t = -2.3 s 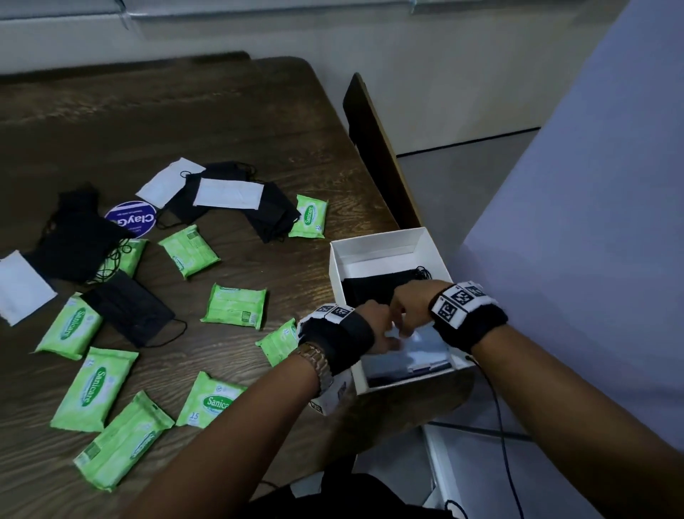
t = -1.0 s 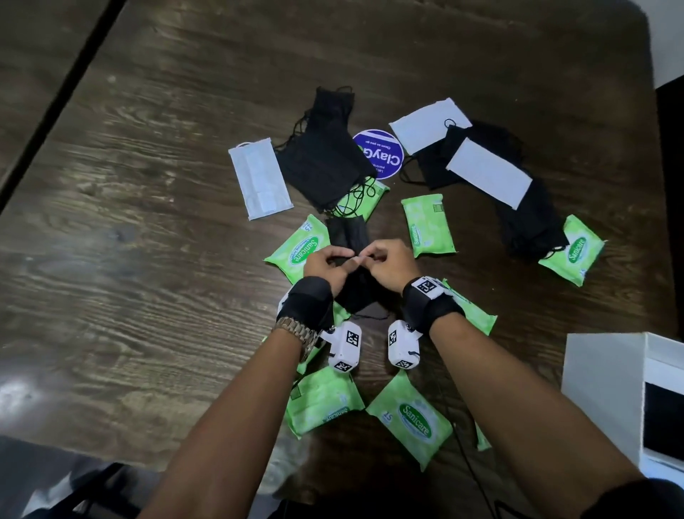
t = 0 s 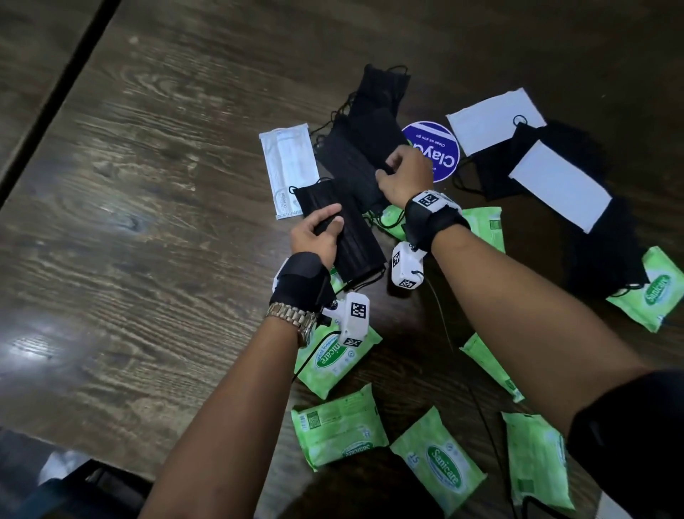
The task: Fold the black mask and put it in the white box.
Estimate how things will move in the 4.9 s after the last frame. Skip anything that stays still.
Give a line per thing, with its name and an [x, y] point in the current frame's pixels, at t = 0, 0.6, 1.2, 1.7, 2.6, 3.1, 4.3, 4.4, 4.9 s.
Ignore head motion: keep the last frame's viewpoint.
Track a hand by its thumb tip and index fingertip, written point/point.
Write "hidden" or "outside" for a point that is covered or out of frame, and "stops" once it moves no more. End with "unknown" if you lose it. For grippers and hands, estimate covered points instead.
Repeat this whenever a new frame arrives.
stack of black masks: [342, 230] [355, 218] [346, 240] [355, 225] [447, 283] [451, 297] [470, 310] [455, 309] [425, 318]
left hand: [341, 219]/[341, 206] [360, 204]/[358, 211] [348, 228]/[344, 230] [319, 217]/[303, 210] [427, 293]/[421, 272] [438, 299]/[432, 280] [445, 300]/[444, 297] [441, 288]/[434, 277] [387, 277]/[391, 288]
right hand: [378, 173]/[387, 171] [372, 232]/[390, 235] [384, 169]/[413, 140] [381, 220]/[391, 201] [423, 292]/[443, 271] [448, 302]/[461, 269] [441, 304]/[463, 279] [447, 304]/[472, 281] [449, 309]/[450, 306]

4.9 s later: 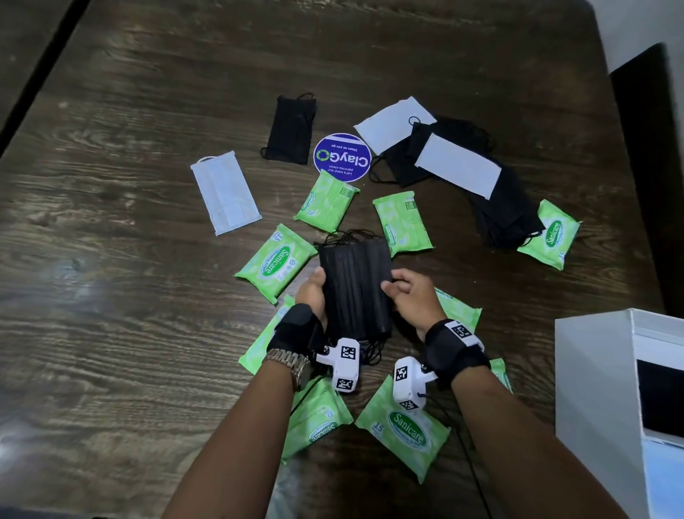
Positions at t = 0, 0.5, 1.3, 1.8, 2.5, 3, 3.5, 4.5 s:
left hand: [326, 268]/[336, 282] [324, 287]/[327, 284] [344, 293]/[343, 286] [350, 297]/[342, 286] [340, 293]/[341, 285] [335, 297]/[344, 285] [339, 286]/[341, 285] [340, 297]/[347, 290]
right hand: [382, 282]/[383, 279] [370, 291]/[390, 267] [356, 299]/[378, 287] [350, 292]/[362, 295] [344, 300]/[353, 298] [350, 296]/[358, 296] [361, 293]/[367, 295] [369, 284]/[367, 279]

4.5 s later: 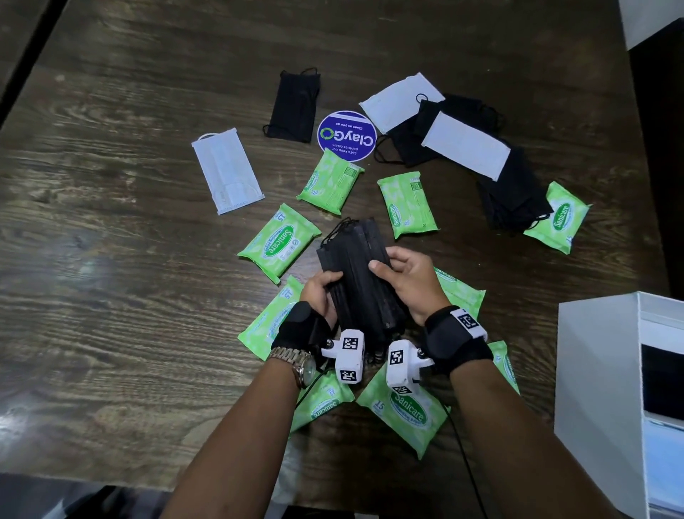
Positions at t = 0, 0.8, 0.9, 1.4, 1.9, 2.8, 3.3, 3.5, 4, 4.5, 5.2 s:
stack of black masks: [361, 278] [363, 265] [367, 268] [377, 258] [590, 260] outside outside outside outside stops
left hand: [343, 278]/[350, 271] [360, 283]/[356, 257] [360, 284]/[355, 257] [361, 270]/[364, 253] [539, 258]/[540, 235] [658, 377]/[665, 343] [640, 380]/[640, 353] [651, 389]/[644, 360] [672, 291]/[647, 280] [497, 248]/[486, 234] [473, 267]/[463, 220]
right hand: [373, 264]/[371, 259] [360, 286]/[370, 262] [358, 288]/[368, 267] [372, 272]/[374, 261] [556, 271]/[576, 243] [677, 389]/outside outside [678, 391]/[669, 372] outside [518, 230]/[529, 228] [496, 203]/[528, 178]

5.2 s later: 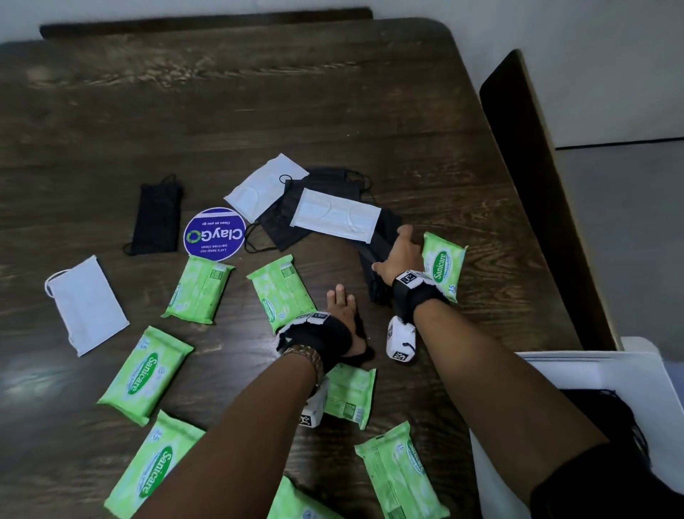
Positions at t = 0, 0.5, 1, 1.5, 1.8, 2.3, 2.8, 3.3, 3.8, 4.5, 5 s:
stack of black masks: [383, 255] [369, 313] [336, 367] [327, 385] [328, 387] [320, 395] [330, 398] [331, 399] [337, 409] [322, 402] [320, 393]
left hand: [363, 342]/[348, 292] [349, 300]/[343, 303] [312, 356]/[303, 357] [297, 383]/[305, 374] [305, 388]/[308, 378] [304, 373]/[306, 383] [319, 379]/[307, 384] [322, 384]/[307, 376] [324, 391]/[312, 396] [311, 390]/[294, 372] [285, 376]/[294, 379]
right hand: [374, 267]/[399, 236] [359, 334]/[377, 307] [346, 357]/[344, 351] [321, 391]/[345, 362] [337, 373]/[341, 372] [315, 392]/[333, 391] [347, 393]/[360, 408] [343, 392]/[365, 384] [352, 404]/[357, 403] [325, 395]/[346, 392] [326, 390]/[329, 374]

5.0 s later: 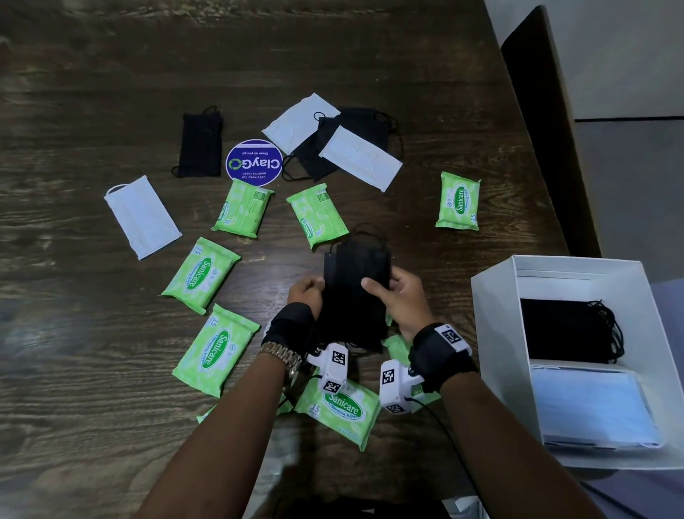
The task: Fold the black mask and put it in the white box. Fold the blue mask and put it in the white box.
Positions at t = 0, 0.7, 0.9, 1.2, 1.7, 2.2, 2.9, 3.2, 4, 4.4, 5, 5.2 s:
stack of black masks: [355, 292] [349, 299] [347, 289] [329, 280] [260, 277] [268, 273] [489, 255] [605, 291] [586, 335] [592, 334] [570, 331] [570, 331]
left hand: [323, 282]/[330, 284] [343, 289]/[327, 274] [342, 290]/[333, 275] [324, 284]/[322, 268] [263, 289]/[253, 266] [272, 281]/[263, 267] [438, 245]/[439, 224] [543, 281]/[564, 259] [540, 340]/[537, 321] [553, 344]/[547, 315] [523, 264]/[511, 242] [409, 238]/[401, 223]
right hand: [364, 283]/[366, 272] [360, 293]/[356, 279] [356, 287]/[368, 268] [339, 283]/[346, 251] [280, 289]/[272, 266] [277, 285]/[271, 271] [516, 253]/[530, 238] [606, 303]/[615, 286] [581, 340]/[605, 307] [569, 347]/[565, 337] [533, 253]/[534, 246] [429, 227]/[438, 225]

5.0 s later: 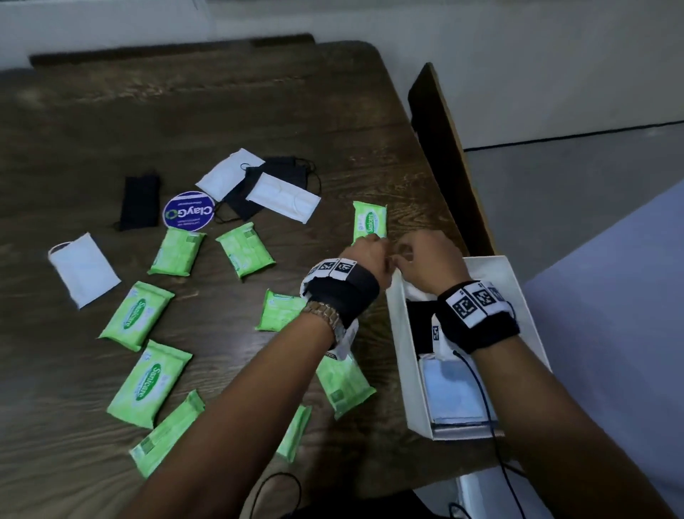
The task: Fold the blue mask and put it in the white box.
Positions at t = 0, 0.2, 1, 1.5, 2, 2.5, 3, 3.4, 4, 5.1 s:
light blue mask: [283, 197] [283, 197] [276, 194] [277, 196] [259, 206] [239, 277] [238, 270] [238, 270] [238, 270] [247, 280]
light blue mask: [229, 173] [229, 173] [229, 173] [229, 173] [229, 173] [229, 173] [229, 173] [227, 174] [200, 210] [249, 271]
left hand: [391, 268]/[385, 251] [298, 259]/[293, 247] [232, 345]/[229, 289] [232, 345]/[228, 289] [231, 345]/[229, 289] [228, 343]/[227, 289] [231, 339]/[227, 286] [233, 339]/[226, 287] [228, 338]/[224, 287] [224, 260]/[221, 269]
right hand: [395, 258]/[400, 253] [307, 247]/[317, 244] [267, 220]/[274, 207] [282, 211]/[285, 210] [276, 220]/[273, 213] [241, 268]/[253, 257] [206, 197]/[211, 194] [211, 194]/[211, 190] [201, 197]/[202, 197] [253, 273]/[270, 266]

